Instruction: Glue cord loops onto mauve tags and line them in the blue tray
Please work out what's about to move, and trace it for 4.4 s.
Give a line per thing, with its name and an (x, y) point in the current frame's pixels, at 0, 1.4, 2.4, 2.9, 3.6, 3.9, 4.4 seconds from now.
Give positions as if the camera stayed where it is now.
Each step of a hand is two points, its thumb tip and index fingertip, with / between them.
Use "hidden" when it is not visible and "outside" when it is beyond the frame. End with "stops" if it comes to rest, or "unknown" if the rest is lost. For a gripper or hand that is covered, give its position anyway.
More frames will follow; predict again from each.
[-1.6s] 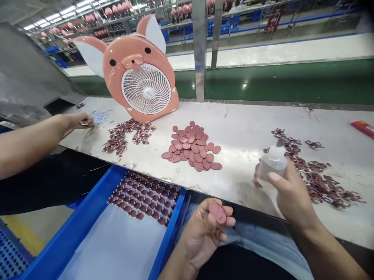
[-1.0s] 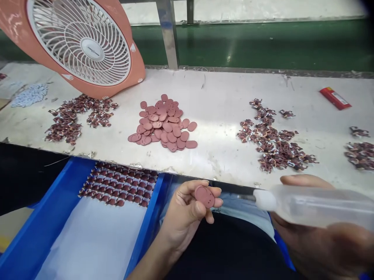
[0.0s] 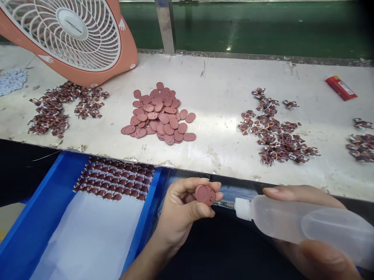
clear glue bottle: (304, 224) hidden (228, 140) (221, 140) stops
mauve oval tag: (205, 195) (202, 193) hidden hidden (224, 195) (226, 201) (227, 198)
maroon and white cord loop piece: hidden hidden hidden (267, 159) (263, 190) (244, 200) (238, 199)

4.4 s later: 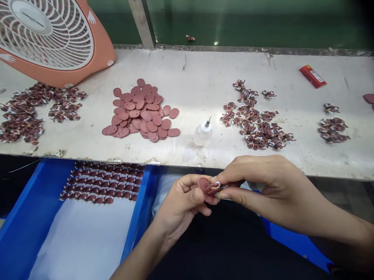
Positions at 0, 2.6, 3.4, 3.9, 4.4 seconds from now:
mauve oval tag: (206, 188) (205, 210) (184, 182) (180, 175) (177, 167)
maroon and white cord loop piece: (214, 187) (220, 231) (189, 186) (182, 174) (176, 161)
maroon and white cord loop piece: (191, 38) (191, 38) (191, 38) (287, 30) (293, 39)
left hand: (204, 191)/(207, 196) (216, 235)/(211, 203) (183, 181)/(188, 173) unknown
right hand: (220, 192)/(214, 190) (234, 225)/(215, 226) (234, 144)/(228, 120) (274, 29)/(279, 26) (275, 74)/(266, 76)

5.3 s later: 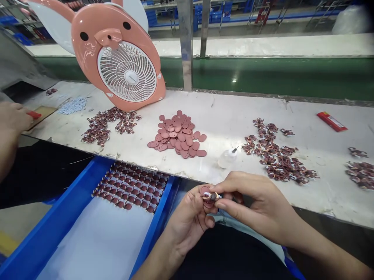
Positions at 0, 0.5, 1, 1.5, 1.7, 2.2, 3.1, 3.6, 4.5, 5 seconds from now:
mauve oval tag: (206, 193) (200, 178) (131, 210) (133, 213) (133, 213) (133, 213) (133, 214) (131, 208) stops
maroon and white cord loop piece: (211, 198) (192, 188) (125, 211) (127, 216) (127, 216) (124, 212) (127, 215) (126, 205) stops
maroon and white cord loop piece: hidden hidden (210, 88) (210, 88) (210, 88) (210, 88) (210, 88) (210, 88) (236, 85) (238, 91)
mauve oval tag: hidden hidden hidden hidden hidden hidden hidden hidden (186, 156) (178, 165)
left hand: (201, 193)/(209, 196) (198, 192)/(194, 189) (135, 207)/(134, 209) (133, 213)/(130, 215) (133, 212)/(129, 215) (127, 208)/(123, 209) (133, 212)/(131, 211) (132, 196)/(130, 192) (185, 165)/(188, 162) (185, 164)/(184, 162)
right hand: (219, 201)/(210, 194) (204, 191)/(198, 187) (220, 209)/(215, 207) (218, 201)/(214, 199) (220, 201)/(215, 198) unknown

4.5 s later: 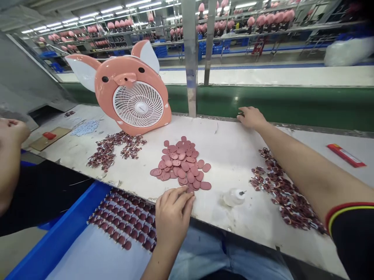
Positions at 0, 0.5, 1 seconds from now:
maroon and white cord loop piece: (240, 114) (243, 121) (257, 154)
mauve oval tag: (190, 188) (181, 201) (227, 246)
left hand: (189, 199)/(192, 195) (189, 200)/(188, 197) (233, 254)/(229, 240)
right hand: (236, 117)/(239, 112) (246, 113)/(247, 117) (231, 249)/(227, 252)

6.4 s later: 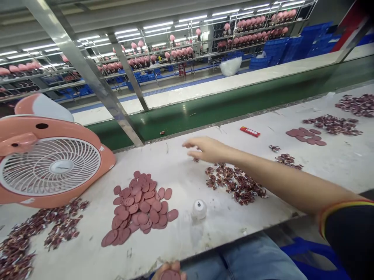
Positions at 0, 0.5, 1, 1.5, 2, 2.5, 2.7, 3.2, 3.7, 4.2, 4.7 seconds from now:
mauve oval tag: hidden hidden (191, 279) outside outside outside outside outside outside outside outside
maroon and white cord loop piece: (162, 132) (171, 132) (204, 180) outside outside outside outside outside outside outside outside
right hand: (186, 157)/(182, 148) (162, 129)/(165, 127) (210, 173)/(203, 170) outside outside outside outside outside outside outside outside

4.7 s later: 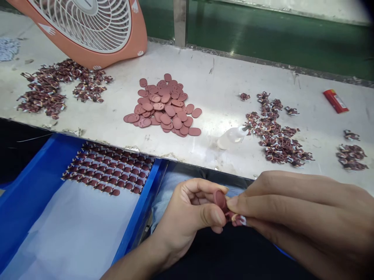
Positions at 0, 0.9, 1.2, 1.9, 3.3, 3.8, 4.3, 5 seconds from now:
mauve oval tag: (220, 201) (218, 196) (219, 196) (217, 194) (210, 186) (220, 204) (219, 202) (210, 184)
maroon and white cord loop piece: (236, 219) (229, 209) (229, 209) (224, 198) (216, 191) (236, 230) (235, 230) (219, 197)
left hand: (229, 217)/(225, 195) (222, 204)/(222, 194) (221, 204)/(222, 195) (214, 193)/(221, 193) (215, 185)/(213, 191) (224, 217)/(226, 197) (224, 216)/(225, 193) (207, 188)/(213, 180)
right hand: (251, 219)/(233, 218) (241, 208)/(227, 208) (244, 211)/(233, 212) (235, 204)/(221, 204) (225, 193)/(213, 192) (246, 216)/(229, 207) unknown

